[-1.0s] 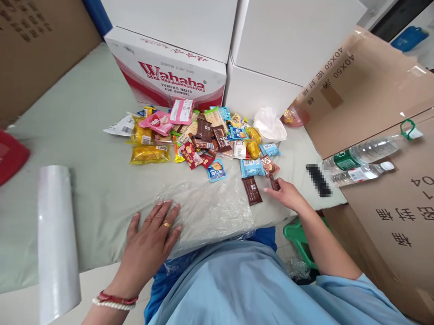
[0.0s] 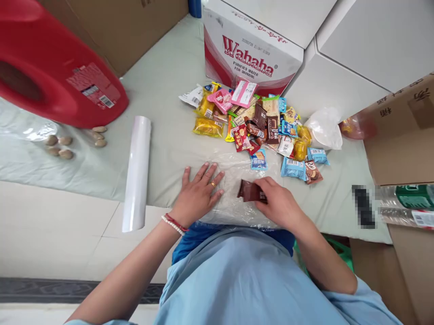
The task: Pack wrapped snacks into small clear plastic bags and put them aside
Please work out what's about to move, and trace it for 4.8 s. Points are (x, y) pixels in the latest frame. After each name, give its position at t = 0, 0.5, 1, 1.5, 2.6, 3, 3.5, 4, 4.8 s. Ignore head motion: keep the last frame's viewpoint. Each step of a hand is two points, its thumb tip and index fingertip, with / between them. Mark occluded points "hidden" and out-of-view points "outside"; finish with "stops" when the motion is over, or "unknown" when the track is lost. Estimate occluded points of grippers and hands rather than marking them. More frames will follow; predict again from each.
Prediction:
brown wrapped snack bars: (252, 191) (236, 188) (238, 188) (241, 190) (243, 189) (245, 187) (240, 191) (232, 189) (250, 188)
clear plastic wrap sheet: (232, 194) (232, 194) (232, 194) (232, 194) (229, 178) (231, 178) (230, 184) (234, 189) (242, 186)
left hand: (221, 189)/(225, 173) (221, 190)/(225, 173) (222, 190)/(225, 173) (216, 192)/(220, 173) (183, 169)/(178, 164) (243, 193)/(245, 185) (237, 194)/(239, 196) (217, 180)/(210, 177) (242, 198)/(245, 194)
right hand: (260, 201)/(254, 184) (242, 196)/(241, 182) (244, 196)/(240, 181) (249, 198)/(245, 180) (275, 176)/(271, 173) (244, 166)/(244, 157) (248, 194)/(239, 190) (245, 201)/(229, 195) (265, 187)/(263, 185)

